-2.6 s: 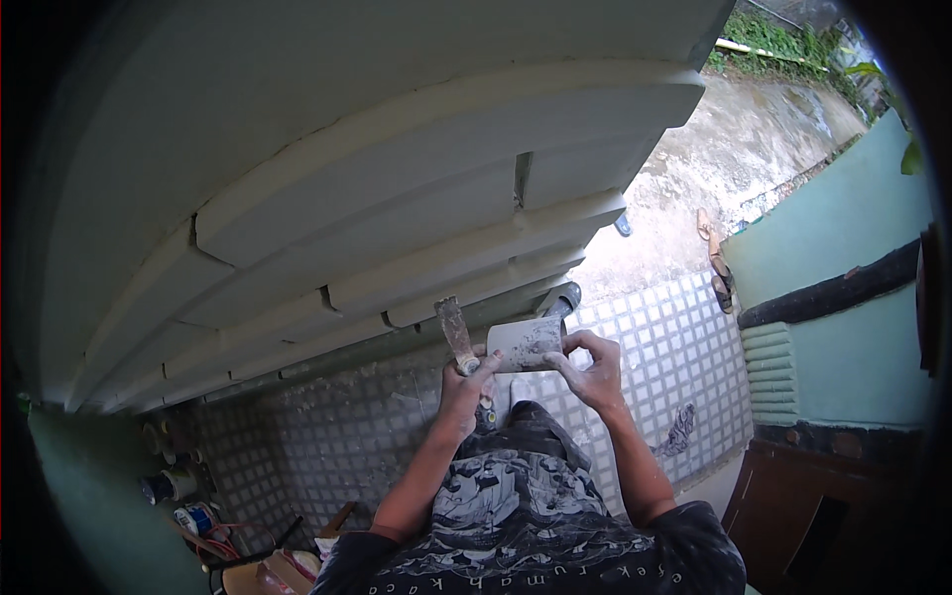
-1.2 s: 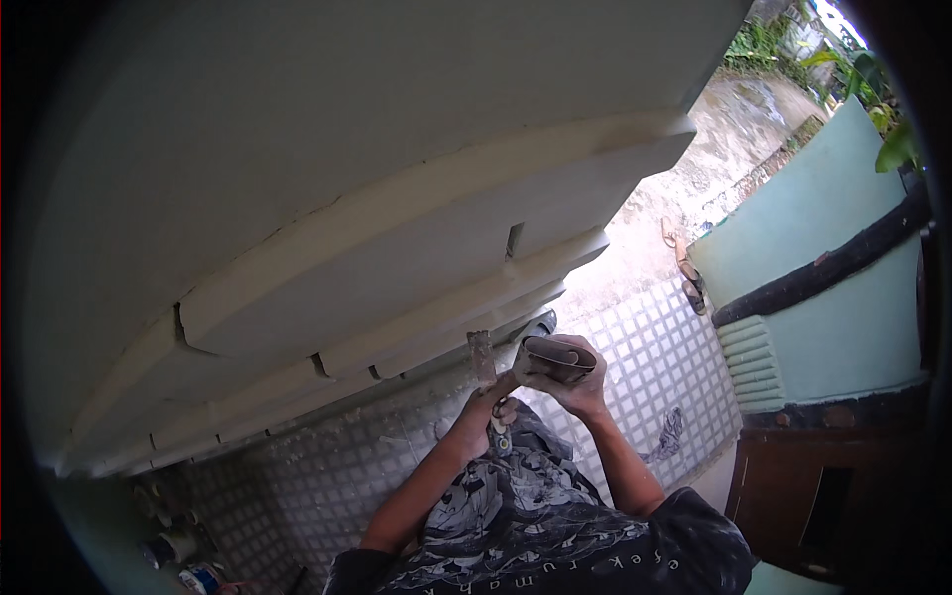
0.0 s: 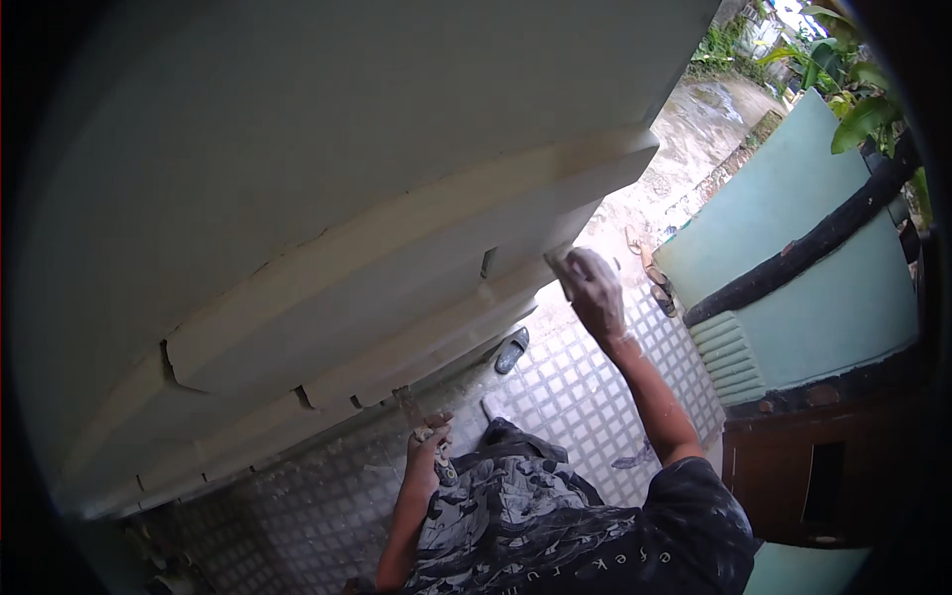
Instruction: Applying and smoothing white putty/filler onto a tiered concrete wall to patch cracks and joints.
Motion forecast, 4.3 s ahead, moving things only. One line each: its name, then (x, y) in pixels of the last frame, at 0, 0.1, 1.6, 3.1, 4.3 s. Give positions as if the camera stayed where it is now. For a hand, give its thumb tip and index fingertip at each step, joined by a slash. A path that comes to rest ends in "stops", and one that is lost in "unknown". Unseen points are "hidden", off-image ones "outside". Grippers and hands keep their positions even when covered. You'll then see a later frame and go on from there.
metal putty knife: (414, 416) (416, 415) (376, 422) (323, 486) (310, 481)
folded sandpaper sheet: (559, 268) (557, 268) (645, 261) (377, 390) (395, 350)
left hand: (445, 430)/(441, 422) (447, 428)/(444, 420) (421, 440)/(407, 435) (359, 490)/(347, 487) (344, 482)/(332, 467)
right hand: (567, 274)/(562, 261) (571, 276)/(566, 261) (610, 270)/(611, 253) (370, 404)/(346, 382) (390, 378)/(378, 350)

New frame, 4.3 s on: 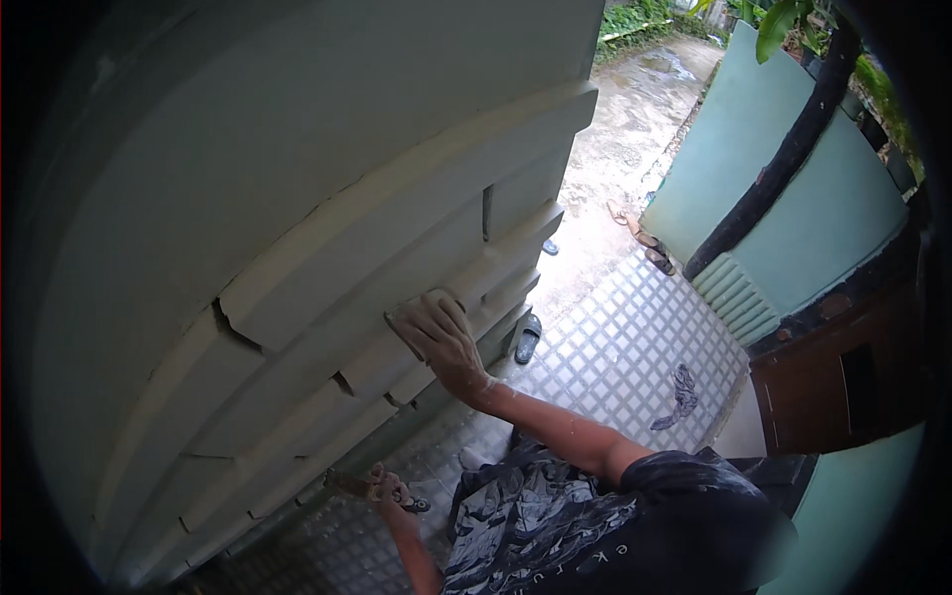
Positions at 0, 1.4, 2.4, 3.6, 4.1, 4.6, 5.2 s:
metal putty knife: (357, 485) (465, 354) (472, 379) (434, 520) (380, 547) (400, 528) (484, 536)
folded sandpaper sheet: (416, 318) (557, 208) (498, 335) (439, 477) (386, 489) (405, 488) (497, 503)
left hand: (391, 477)/(377, 467) (504, 358)/(492, 360) (506, 361)/(501, 367) (455, 496)/(434, 503) (386, 520)/(379, 518) (416, 518)/(410, 517) (521, 525)/(510, 517)
right hand: (416, 347)/(401, 321) (571, 223)/(555, 207) (506, 344)/(483, 320) (470, 492)/(442, 478) (411, 479)/(400, 479) (398, 465)/(399, 472) (518, 518)/(503, 492)

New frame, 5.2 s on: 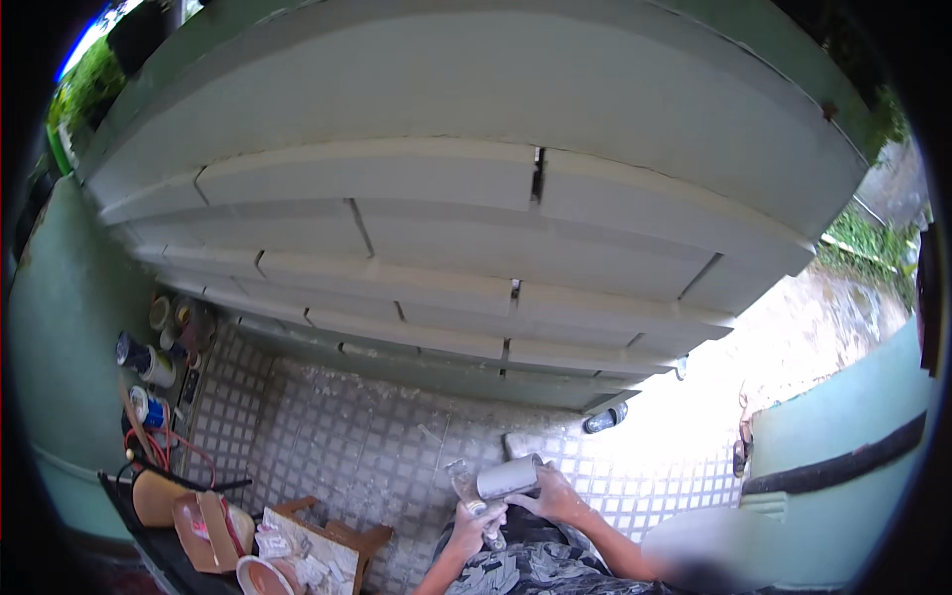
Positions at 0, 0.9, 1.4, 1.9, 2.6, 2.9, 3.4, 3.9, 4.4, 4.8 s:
metal putty knife: (467, 491) (482, 430) (498, 398) (505, 357) (443, 411) (435, 420) (472, 390) (466, 376) (469, 355) (486, 337)
folded sandpaper sheet: (507, 477) (540, 440) (559, 399) (599, 358) (565, 316) (563, 316) (526, 376) (533, 375) (535, 358) (551, 342)
left hand: (502, 510)/(499, 499) (513, 436)/(511, 436) (532, 405)/(527, 402) (542, 367)/(540, 362) (484, 421)/(476, 411) (485, 426)/(469, 407) (494, 396)/(489, 386) (500, 383)/(493, 384) (500, 360)/(496, 360) (520, 343)/(511, 342)
right hand: (509, 502)/(521, 474) (535, 466)/(539, 453) (574, 406)/(576, 406) (600, 392)/(597, 378) (554, 351)/(550, 331) (554, 339)/(558, 328) (551, 382)/(535, 374) (537, 391)/(539, 382) (544, 383)/(546, 369) (554, 381)/(560, 355)

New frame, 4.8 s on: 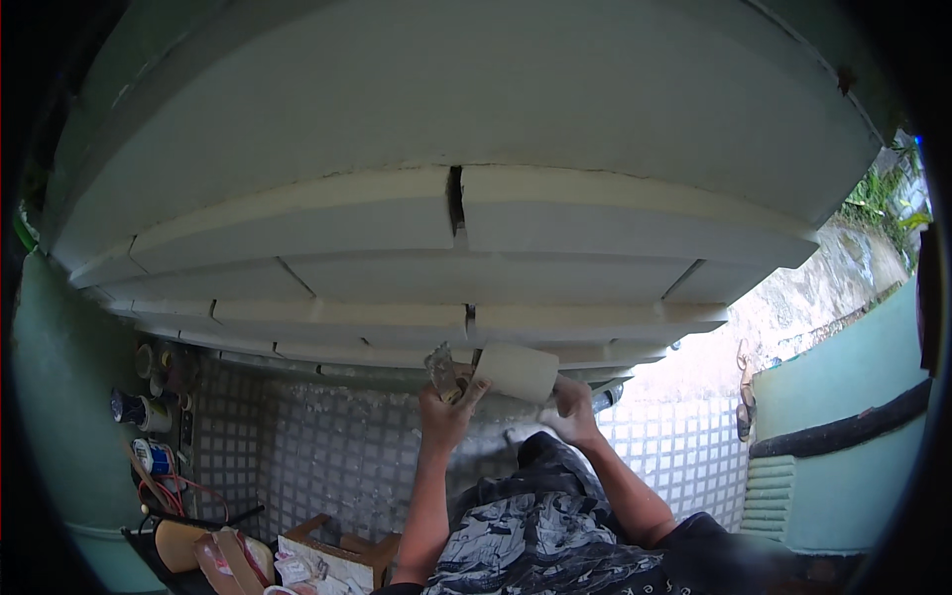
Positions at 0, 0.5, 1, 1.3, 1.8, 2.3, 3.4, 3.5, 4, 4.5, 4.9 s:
metal putty knife: (443, 375) (416, 415) (368, 457) (366, 464) (403, 433) (439, 413) (409, 494) (408, 509) (426, 505) (443, 462) (414, 475)
folded sandpaper sheet: (516, 372) (495, 386) (464, 439) (467, 437) (478, 431) (502, 402) (437, 459) (439, 474) (475, 474) (529, 327) (531, 327)
left hand: (480, 379)/(472, 375) (455, 414)/(455, 409) (404, 453)/(407, 447) (397, 460)/(400, 451) (429, 440)/(436, 440) (483, 420)/(469, 415) (430, 486)/(424, 481) (435, 501)/(427, 497) (447, 495)/(438, 481) (447, 468)/(449, 451) (437, 485)/(431, 468)
right hand: (523, 414)/(528, 384) (526, 411)/(531, 413) (508, 453)/(513, 450) (539, 423)/(532, 421) (504, 453)/(517, 434) (541, 408)/(546, 395) (478, 453)/(473, 444) (479, 461)/(480, 456) (492, 499)/(474, 476) (521, 372)/(513, 352) (521, 361)/(515, 333)

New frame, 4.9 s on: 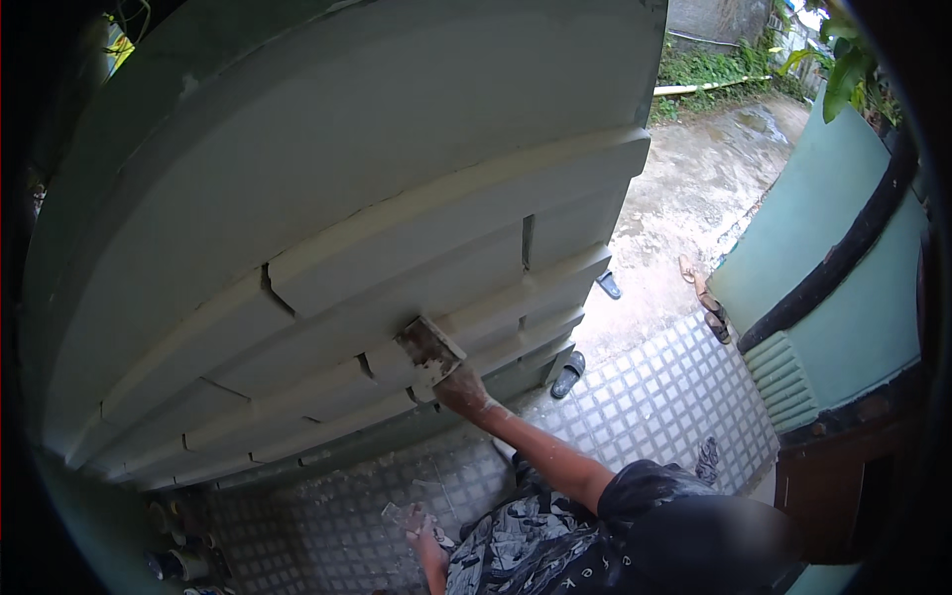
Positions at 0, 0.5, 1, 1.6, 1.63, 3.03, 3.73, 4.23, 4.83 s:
metal putty knife: (405, 518) (384, 499) (357, 445) (363, 498) (364, 501) (474, 450) (467, 464) (464, 462) (434, 525)
folded sandpaper sheet: (430, 350) (505, 333) (429, 436) (427, 488) (427, 489) (607, 280) (605, 298) (617, 287) (569, 314)
left hand: (428, 518)/(416, 506) (411, 499)/(403, 491) (401, 443)/(383, 413) (417, 493)/(384, 459) (416, 496)/(383, 463) (500, 450)/(494, 439) (481, 460)/(479, 456) (481, 466)/(487, 473) (443, 514)/(450, 519)
right hand: (436, 382)/(420, 361) (490, 355)/(490, 340) (442, 467)/(421, 454) (441, 516)/(419, 503) (442, 518)/(421, 506) (585, 330)/(575, 315) (598, 304)/(605, 316) (616, 289)/(621, 300) (556, 320)/(553, 327)

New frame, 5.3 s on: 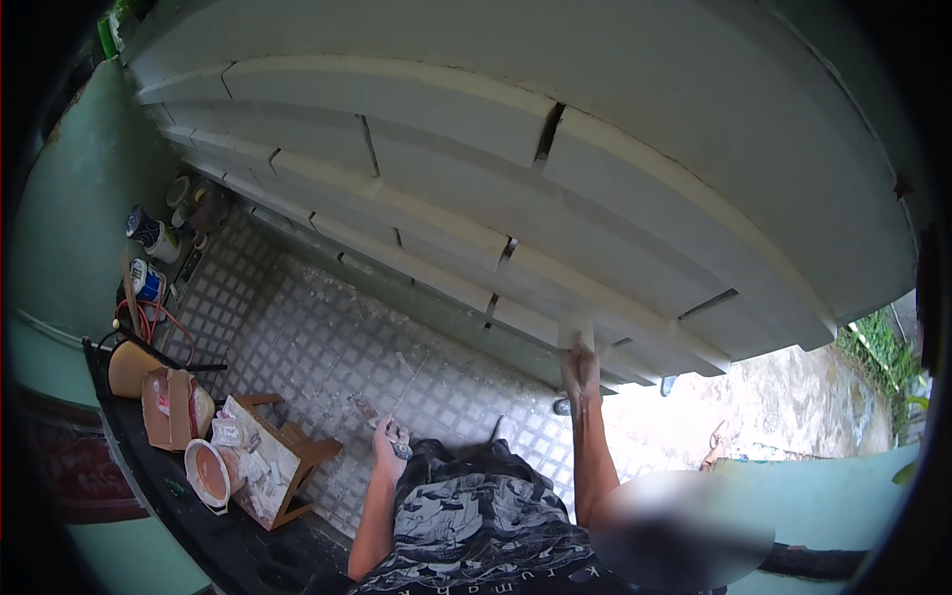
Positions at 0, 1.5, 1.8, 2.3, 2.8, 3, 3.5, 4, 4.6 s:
metal putty knife: (372, 416) (425, 407) (426, 398) (388, 389) (362, 346) (330, 346) (314, 343) (305, 342) (310, 311)
folded sandpaper sheet: (576, 333) (654, 422) (626, 405) (573, 379) (515, 345) (480, 360) (502, 318) (463, 303) (479, 291)
left hand: (388, 417)/(389, 422) (440, 410)/(436, 415) (440, 408)/(438, 413) (421, 388)/(421, 400) (378, 365)/(378, 370) (346, 353)/(346, 359) (331, 351)/(328, 361) (326, 354)/(322, 363) (336, 340)/(335, 328)
right hand: (575, 342)/(569, 333) (640, 424)/(638, 432) (622, 399)/(617, 407) (580, 385)/(578, 377) (511, 350)/(508, 345) (497, 361)/(495, 359) (502, 344)/(500, 339) (440, 337)/(440, 333) (462, 306)/(472, 296)

